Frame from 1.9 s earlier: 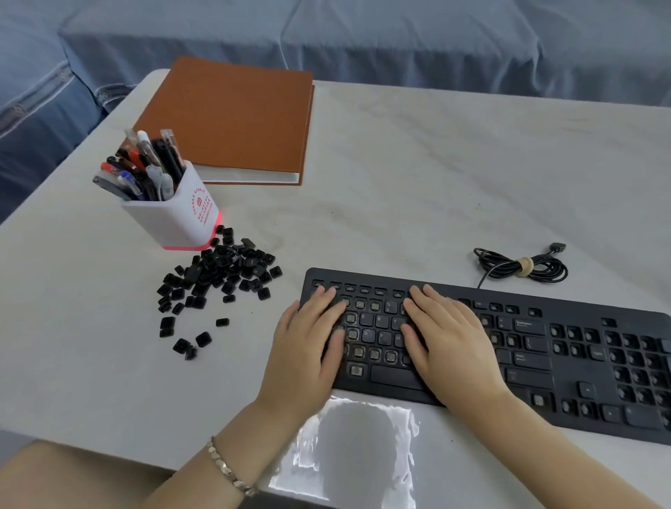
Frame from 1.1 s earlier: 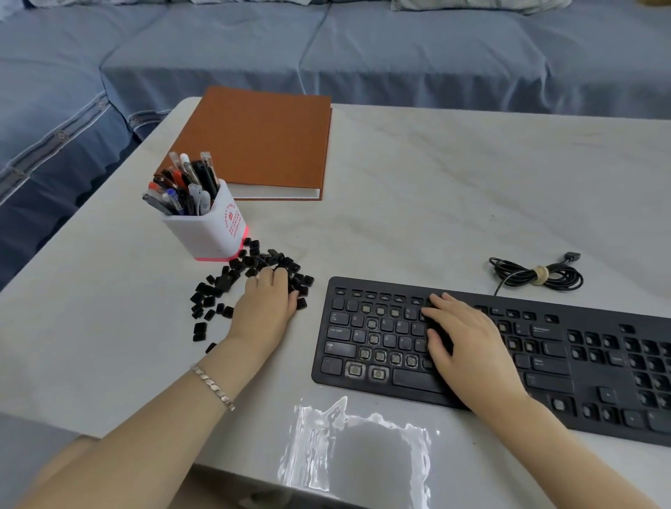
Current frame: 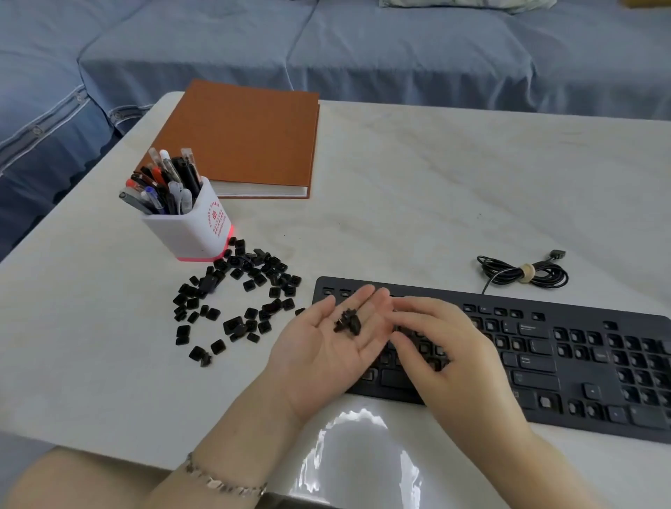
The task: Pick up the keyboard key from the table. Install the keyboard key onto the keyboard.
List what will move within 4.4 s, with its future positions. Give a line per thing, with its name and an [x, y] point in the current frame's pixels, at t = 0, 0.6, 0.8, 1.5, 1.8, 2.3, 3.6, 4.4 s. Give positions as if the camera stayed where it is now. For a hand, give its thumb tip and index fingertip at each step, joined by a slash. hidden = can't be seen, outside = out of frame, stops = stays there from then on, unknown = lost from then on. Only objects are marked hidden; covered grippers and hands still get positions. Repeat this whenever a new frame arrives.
black keycap: [351, 316] [413, 313] [432, 312] [463, 351] [490, 356] [474, 319] [418, 362] [514, 329]
black keycap: [353, 326] [388, 345] [384, 340] [363, 368] hidden hidden hidden hidden
black keycap: [342, 324] [377, 336] [373, 331] hidden hidden hidden hidden hidden
left hand: [342, 297]/[380, 291] [363, 314]/[400, 309] [365, 316]/[399, 304] [372, 336]/[385, 331] [368, 325]/[386, 340] [381, 337]/[385, 347] [363, 335]/[368, 342] [382, 336]/[387, 344]
right hand: [389, 330]/[373, 313] [417, 316]/[414, 309] [442, 321]/[429, 298] [448, 363]/[456, 342] [481, 365]/[482, 349] [467, 321]/[462, 309] [401, 355]/[405, 342] [499, 337]/[499, 320]

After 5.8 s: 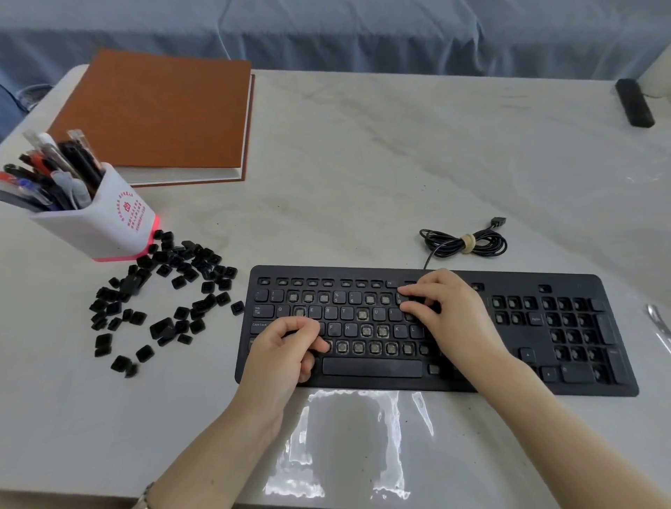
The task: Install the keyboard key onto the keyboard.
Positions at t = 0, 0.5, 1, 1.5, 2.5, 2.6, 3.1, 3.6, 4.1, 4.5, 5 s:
black keycap: hidden hidden [338, 316] [382, 342] [502, 336] [530, 326] [516, 316] stops
black keycap: hidden hidden hidden [330, 363] hidden hidden [380, 336] [395, 335] [388, 341] [398, 337] [395, 336]
left hand: [316, 323]/[321, 328] [323, 317]/[327, 326] [335, 312]/[343, 305] [381, 351]/[401, 326] [351, 343]/[376, 317] [366, 340]/[378, 317] [398, 345]/[395, 323] [405, 351]/[406, 323] [392, 352]/[401, 328] [399, 348]/[411, 324] [396, 348]/[407, 327]
right hand: [400, 298]/[394, 287] [410, 318]/[403, 298] [410, 334]/[397, 326] [388, 349]/[383, 333] [500, 346]/[496, 329] [522, 334]/[519, 319] [517, 320]/[509, 306] [518, 321]/[509, 307] [517, 321]/[508, 306] [517, 320]/[508, 305] [524, 323]/[515, 308]

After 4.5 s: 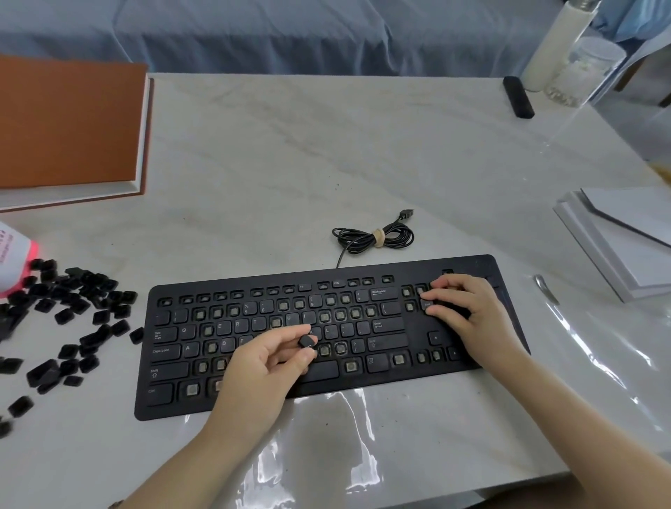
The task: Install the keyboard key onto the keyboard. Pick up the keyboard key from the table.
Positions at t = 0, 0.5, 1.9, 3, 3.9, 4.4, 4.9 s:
black keycap: [427, 304] [425, 304] [440, 302] stops
black keycap: [307, 341] [306, 340] [486, 279] hidden hidden hidden hidden
left hand: [311, 352]/[318, 326] [309, 352]/[316, 329] [372, 303]/[359, 278] [369, 301]/[363, 272] [370, 301]/[363, 273] [242, 343]/[257, 318] [70, 384]/[66, 358]
right hand: [427, 305]/[418, 292] [430, 308]/[423, 294] [479, 283]/[475, 270] [468, 288]/[464, 277] [451, 301]/[454, 282] [297, 317]/[283, 306] [101, 355]/[93, 343]

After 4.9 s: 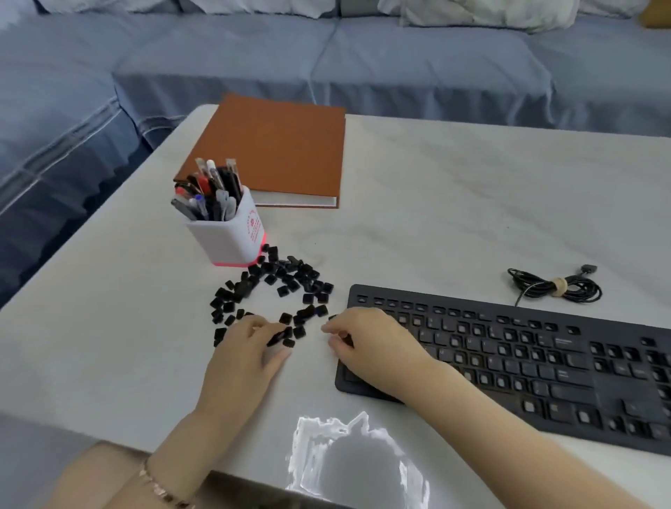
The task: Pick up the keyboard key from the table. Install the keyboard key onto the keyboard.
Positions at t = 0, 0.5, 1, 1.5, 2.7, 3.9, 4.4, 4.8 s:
black keycap: hidden [293, 334] [311, 319] [379, 326] [543, 353] [521, 345] stops
black keycap: hidden [251, 316] [273, 326] [325, 332] [408, 375] stops
left hand: [288, 345]/[285, 325] [255, 316]/[258, 318] [270, 324]/[280, 312] [317, 332]/[333, 318] [416, 381]/[425, 372] [418, 382]/[424, 368] [417, 385]/[421, 365] [419, 383]/[422, 357]
right hand: [330, 330]/[316, 318] [288, 332]/[293, 323] [326, 313]/[313, 312] [391, 334]/[370, 317] [518, 362]/[522, 354] [511, 367]/[499, 353] [512, 359]/[498, 343] [512, 366]/[500, 344]

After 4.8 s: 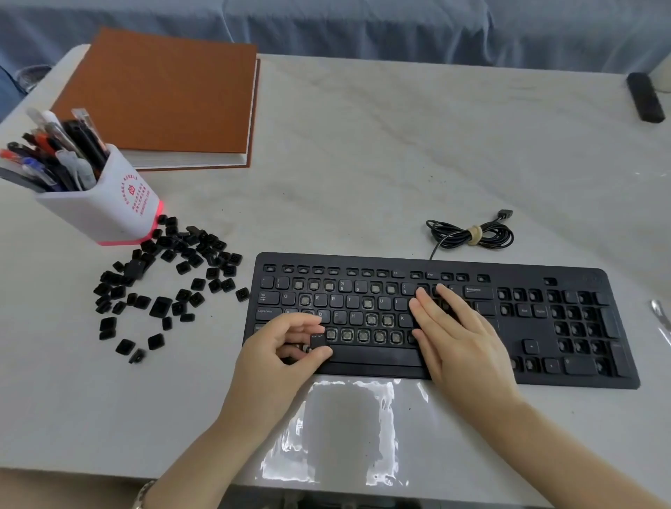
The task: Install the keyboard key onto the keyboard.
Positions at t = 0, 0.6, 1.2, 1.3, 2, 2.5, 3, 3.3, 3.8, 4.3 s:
black keycap: [415, 303] [419, 303] [418, 307] [420, 307] [417, 307] [420, 309] [433, 306] stops
black keycap: [318, 340] [316, 338] [332, 334] [332, 334] [330, 335] [329, 332] [371, 345] [412, 361] [517, 310] [464, 304]
left hand: [327, 350]/[326, 323] [325, 345]/[326, 328] [340, 337]/[347, 324] [342, 339]/[345, 321] [342, 342]/[343, 325] [336, 338]/[345, 320] [374, 357]/[378, 343] [429, 377]/[427, 353] [386, 315]/[371, 282] [383, 315]/[371, 281]
right hand: [421, 321]/[414, 299] [426, 314]/[419, 299] [417, 312]/[415, 304] [421, 309]/[418, 301] [418, 305]/[414, 304] [423, 316]/[415, 308] [412, 349]/[414, 341] [414, 362]/[413, 346] [506, 315]/[513, 299] [458, 307]/[454, 297]

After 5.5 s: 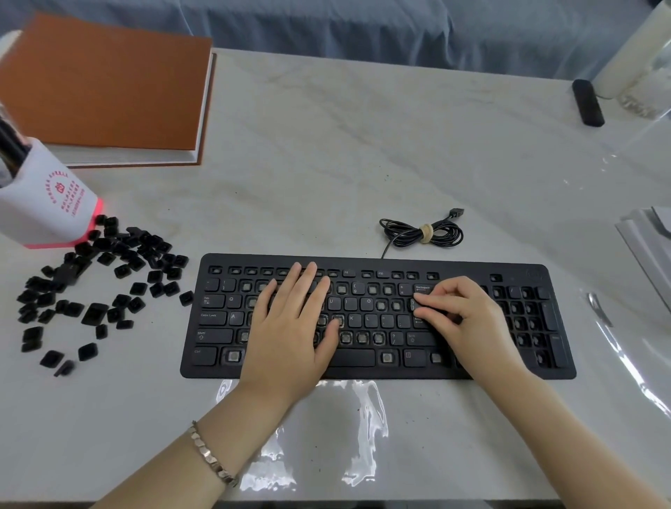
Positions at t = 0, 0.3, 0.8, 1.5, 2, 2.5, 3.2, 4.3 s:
black keycap: [416, 304] [417, 304] [418, 304] [416, 306] [416, 304] [415, 304] [427, 306] [517, 281]
left hand: [332, 314]/[322, 281] [333, 314]/[323, 281] [332, 314]/[322, 281] [332, 314]/[322, 280] [332, 314]/[322, 280] [332, 314]/[322, 281] [342, 313]/[330, 284] [376, 304]/[354, 279]
right hand: [415, 308]/[409, 293] [415, 308]/[410, 293] [414, 306]/[409, 297] [413, 310]/[408, 299] [414, 305]/[410, 296] [413, 305]/[408, 293] [427, 308]/[420, 298] [516, 281]/[503, 273]

